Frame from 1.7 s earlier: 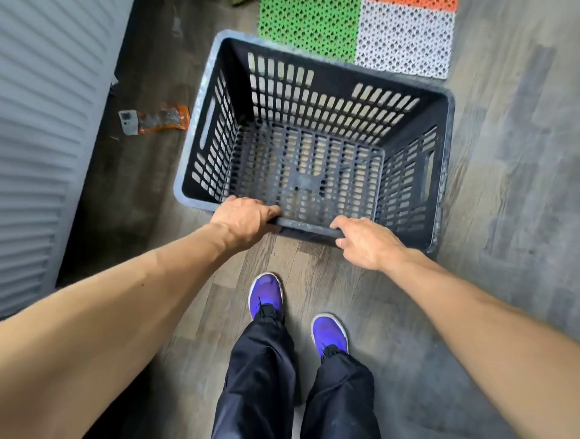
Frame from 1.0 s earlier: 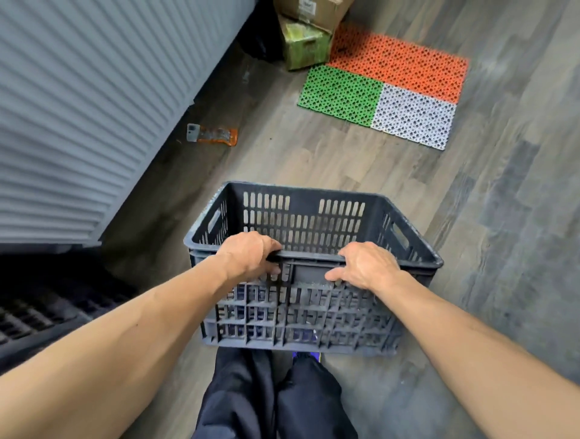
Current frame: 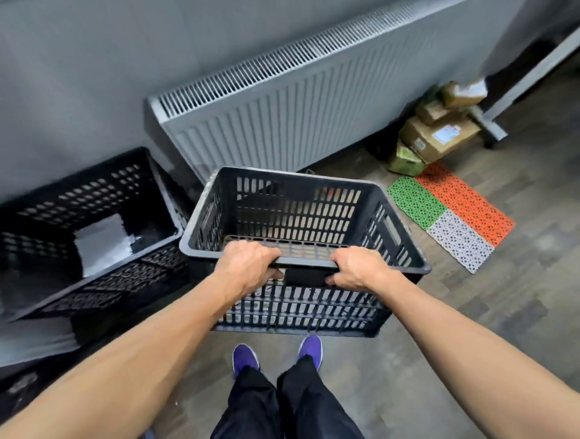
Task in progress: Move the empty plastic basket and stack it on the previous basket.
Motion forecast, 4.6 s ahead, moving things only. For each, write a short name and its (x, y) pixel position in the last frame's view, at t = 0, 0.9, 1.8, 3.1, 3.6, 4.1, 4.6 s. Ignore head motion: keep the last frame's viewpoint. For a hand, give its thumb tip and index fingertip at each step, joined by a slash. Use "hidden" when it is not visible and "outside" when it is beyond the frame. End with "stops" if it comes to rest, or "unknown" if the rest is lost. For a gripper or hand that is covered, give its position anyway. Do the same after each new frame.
large black slotted plastic basket: (301, 249) (132, 256) outside outside outside outside outside
left hand: (287, 270)/(274, 255) (110, 311)/(80, 292) outside outside outside (21, 248)/(18, 255) outside
right hand: (324, 278)/(333, 272) (185, 286)/(195, 273) outside (43, 240)/(68, 224) (86, 219)/(89, 212) (89, 225)/(98, 213) (81, 222)/(90, 216)

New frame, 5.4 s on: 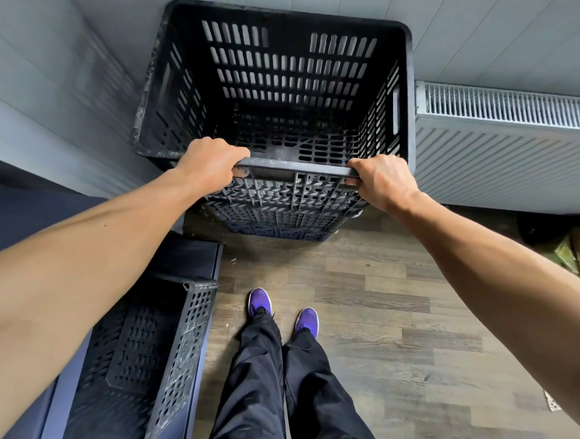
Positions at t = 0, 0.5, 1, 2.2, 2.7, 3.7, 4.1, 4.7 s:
left hand: (237, 162)/(242, 156) (232, 162)/(236, 157) (236, 162)/(236, 157) (237, 167)/(231, 168) (231, 166)/(231, 165) (294, 164)/(283, 165) (285, 177)/(278, 176) (287, 171)/(282, 157)
right hand: (353, 178)/(358, 172) (357, 172)/(363, 165) (351, 176)/(358, 170) (353, 180)/(361, 177) (350, 176)/(358, 170) (321, 170)/(331, 172) (319, 182)/(325, 184) (315, 175)/(327, 176)

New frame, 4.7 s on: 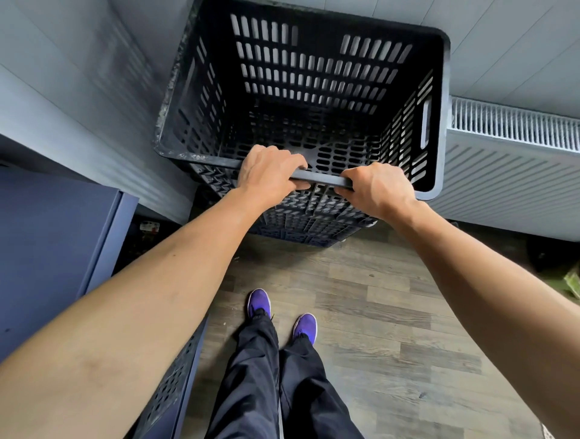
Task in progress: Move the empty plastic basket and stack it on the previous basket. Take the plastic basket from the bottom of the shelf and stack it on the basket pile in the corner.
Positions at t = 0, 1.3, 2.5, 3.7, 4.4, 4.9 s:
large black slotted plastic basket: (306, 113) (282, 114) (293, 110) (307, 120) stops
black plastic basket with round emblem and corner posts: (168, 385) (168, 385) (168, 385) (168, 385) (168, 385) (119, 371)
left hand: (308, 179)/(304, 164) (175, 155)/(180, 162) (204, 188)/(199, 139) (173, 397)/(147, 371) (177, 393)/(153, 374) (164, 375)/(158, 369)
right hand: (337, 185)/(348, 187) (213, 166)/(220, 159) (215, 169)/(223, 155) (189, 365)/(172, 341) (196, 361)/(182, 341) (182, 338)/(165, 331)

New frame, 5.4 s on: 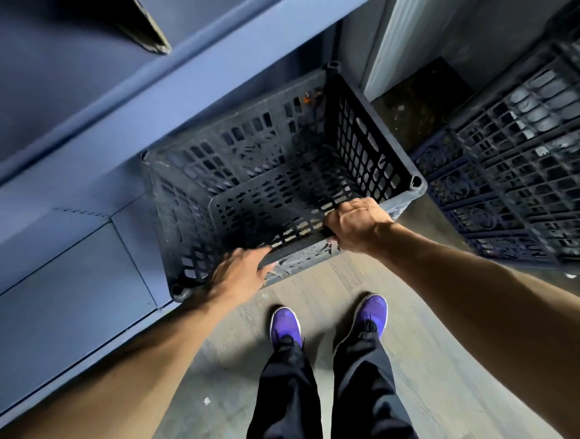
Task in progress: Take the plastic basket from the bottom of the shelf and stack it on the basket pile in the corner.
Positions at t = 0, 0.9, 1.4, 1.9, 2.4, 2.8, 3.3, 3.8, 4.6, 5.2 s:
black plastic basket with round emblem and corner posts: (276, 186) outside hidden hidden hidden hidden hidden hidden hidden hidden
left hand: (276, 260)/(273, 247) outside/(365, 415) outside unknown
right hand: (324, 227)/(333, 214) outside unknown

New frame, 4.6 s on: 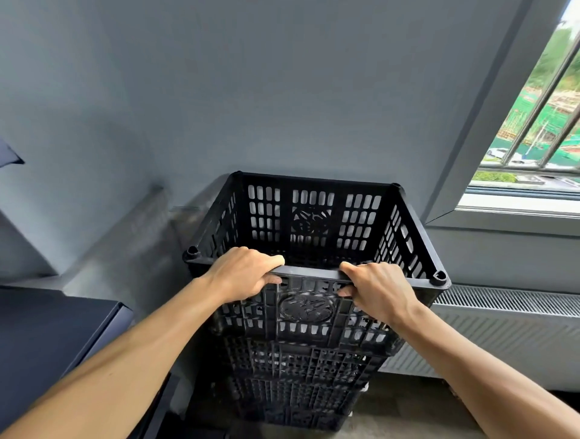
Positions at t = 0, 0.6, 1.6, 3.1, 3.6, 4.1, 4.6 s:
black plastic basket with round emblem and corner posts: (310, 258) (308, 256) (299, 264) (300, 264) (301, 263) (300, 268) (305, 269)
left hand: (283, 275)/(276, 265) (284, 272)/(273, 266) (271, 283)/(258, 281) (283, 280)/(268, 274) (286, 278)/(270, 270) (279, 281)/(277, 266) (281, 282)/(287, 267)
right hand: (337, 284)/(347, 271) (337, 282)/(350, 270) (328, 294)/(341, 282) (333, 290)/(348, 284) (332, 290)/(348, 282) (331, 298)/(343, 278) (341, 306)/(338, 265)

